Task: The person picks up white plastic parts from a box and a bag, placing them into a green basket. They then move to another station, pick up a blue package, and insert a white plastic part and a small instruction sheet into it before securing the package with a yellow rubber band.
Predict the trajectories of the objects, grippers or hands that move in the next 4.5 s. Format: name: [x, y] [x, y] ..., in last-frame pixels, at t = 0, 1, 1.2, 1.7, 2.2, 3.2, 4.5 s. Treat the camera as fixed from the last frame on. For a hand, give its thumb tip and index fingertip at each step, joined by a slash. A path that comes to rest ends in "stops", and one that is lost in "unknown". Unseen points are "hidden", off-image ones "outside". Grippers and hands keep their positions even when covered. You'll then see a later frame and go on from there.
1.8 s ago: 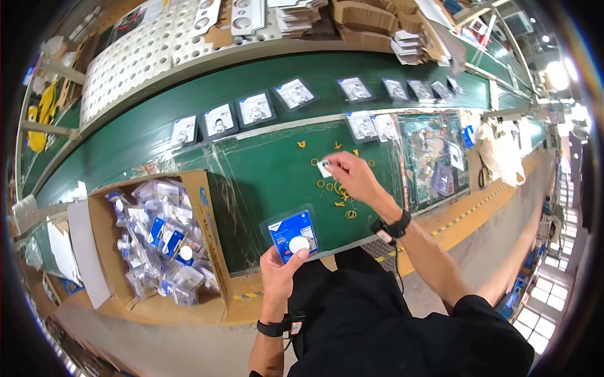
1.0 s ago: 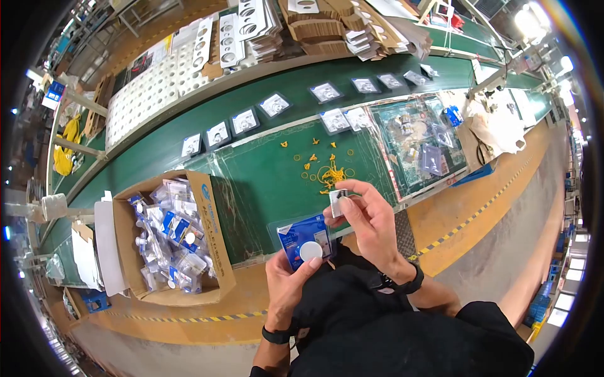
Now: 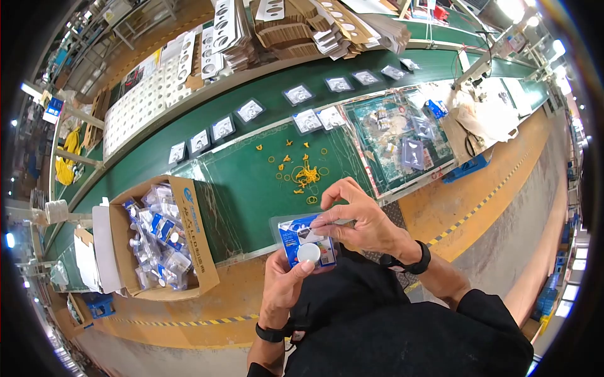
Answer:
blue blister package: [306, 242] [297, 241] [279, 238] [253, 226] [253, 219] [256, 249] [124, 256]
small folded white instruction sheet: [313, 235] [296, 240] [280, 240] [255, 228] [255, 220] [257, 249] hidden
yellow rubber band: hidden hidden hidden [292, 168] [288, 157] [320, 222] hidden
left hand: [312, 262]/[314, 241] [306, 259]/[299, 240] [283, 251]/[279, 237] [259, 234]/[257, 230] [261, 226]/[259, 221] [260, 266]/[257, 244] [136, 260]/[127, 256]
right hand: [323, 230]/[317, 223] [325, 200]/[310, 207] [322, 193]/[319, 196] [298, 168]/[298, 167] [295, 158]/[295, 156] [390, 191]/[386, 194] [214, 241]/[218, 243]

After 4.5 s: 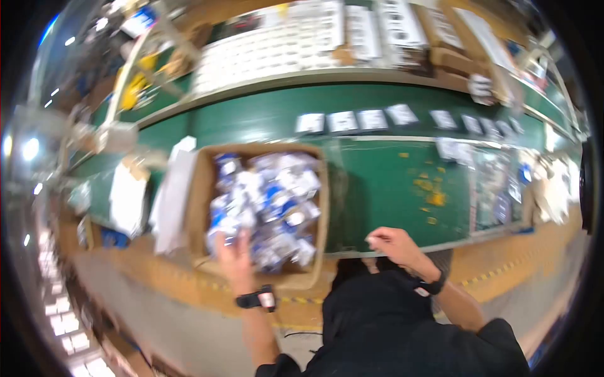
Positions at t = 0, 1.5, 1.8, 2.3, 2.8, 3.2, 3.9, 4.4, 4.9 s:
blue blister package: [310, 123] [311, 120] [359, 95] [463, 220] [469, 235] [484, 243] [399, 230] [388, 218] [408, 230]
yellow rubber band: hidden hidden hidden hidden hidden hidden [411, 215] [405, 219] [414, 232]
left hand: [244, 237]/[230, 227] [315, 128]/[305, 123] [358, 94]/[358, 93] [463, 229]/[459, 222] [471, 245]/[463, 234] [489, 255]/[477, 237] [403, 242]/[399, 226] [389, 228]/[389, 216] [413, 246]/[409, 227]
right hand: [369, 242]/[367, 243] [461, 248]/[458, 250] [465, 228]/[461, 226] [467, 224]/[470, 210] [494, 198]/[498, 191] [487, 233]/[485, 229] [420, 213]/[413, 215] [413, 212]/[406, 209] [421, 234]/[421, 228]

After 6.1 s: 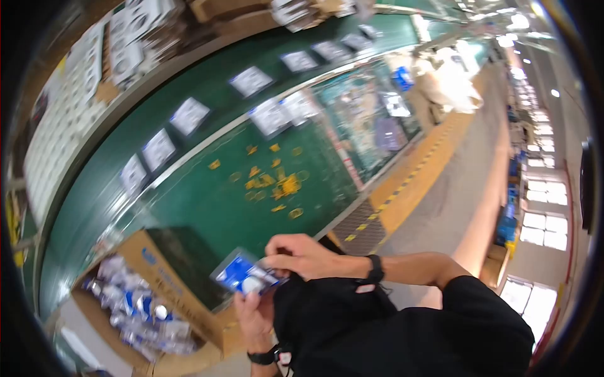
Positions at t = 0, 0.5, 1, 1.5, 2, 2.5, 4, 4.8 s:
blue blister package: [244, 275] [221, 263] [212, 240] [226, 286] [229, 291] [246, 291] [377, 311] [367, 300]
bundle of folded white instruction sheets: [268, 273] [235, 253] [225, 231] [218, 228] stops
small folded white instruction sheet: hidden hidden hidden hidden [219, 235] [243, 236] [423, 270] [406, 278]
left hand: [252, 294]/[252, 271] [232, 272]/[225, 258] [223, 247]/[220, 241] [236, 291]/[232, 285] [240, 298]/[236, 293] [261, 297]/[256, 292] [394, 317]/[378, 310] [385, 304]/[371, 298]
right hand: [266, 261]/[275, 264] [267, 225]/[279, 224] [306, 158]/[311, 161] [252, 246]/[251, 237] [233, 242]/[223, 234] [248, 235]/[246, 232] [434, 263]/[422, 257] [408, 280]/[408, 271]

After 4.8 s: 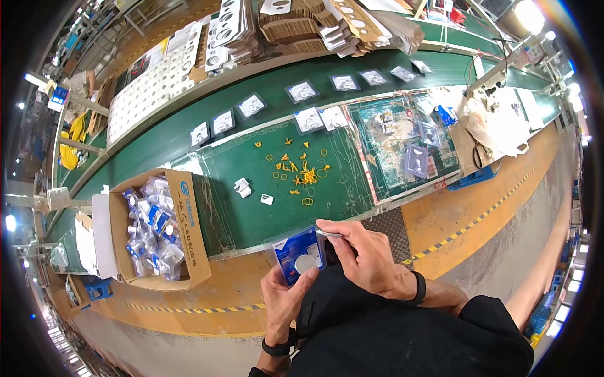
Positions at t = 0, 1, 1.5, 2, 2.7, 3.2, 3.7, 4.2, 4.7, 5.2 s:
blue blister package: [300, 255] [318, 254] [318, 252] [318, 252] [293, 249] [257, 238] [269, 228] [306, 257] [335, 274] [355, 278]
small folded white instruction sheet: [327, 233] [335, 223] [347, 209] [327, 243] [298, 248] [262, 238] [270, 228] hidden hidden hidden
yellow rubber band: hidden hidden hidden hidden hidden [323, 166] [313, 171] [311, 234] [368, 248] [371, 234]
left hand: [315, 269]/[308, 259] [330, 268]/[324, 260] [330, 268]/[324, 258] [320, 269]/[320, 255] [296, 262]/[295, 248] [261, 246]/[260, 240] [271, 240]/[273, 232] [312, 279]/[309, 238] [343, 307]/[342, 262] [365, 305]/[358, 264]
right hand: [332, 238]/[330, 225] [344, 221]/[343, 216] [356, 210]/[348, 202] [337, 240]/[329, 227] [336, 205]/[328, 201] [326, 170]/[325, 168] [313, 171]/[317, 173] [316, 236]/[318, 233] [371, 251]/[371, 253] [372, 255]/[373, 258]

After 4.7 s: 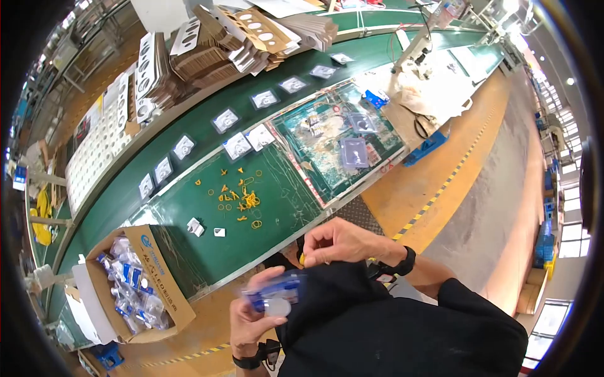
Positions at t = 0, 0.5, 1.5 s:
blue blister package: [274, 292] [300, 291] [233, 295]
yellow rubber band: [303, 259] [299, 247] [290, 217]
left hand: [291, 321]/[279, 280] [318, 313]/[299, 276] [248, 323]/[237, 291]
right hand: [306, 262]/[309, 262] [308, 265]/[314, 266] [310, 212]/[309, 222]

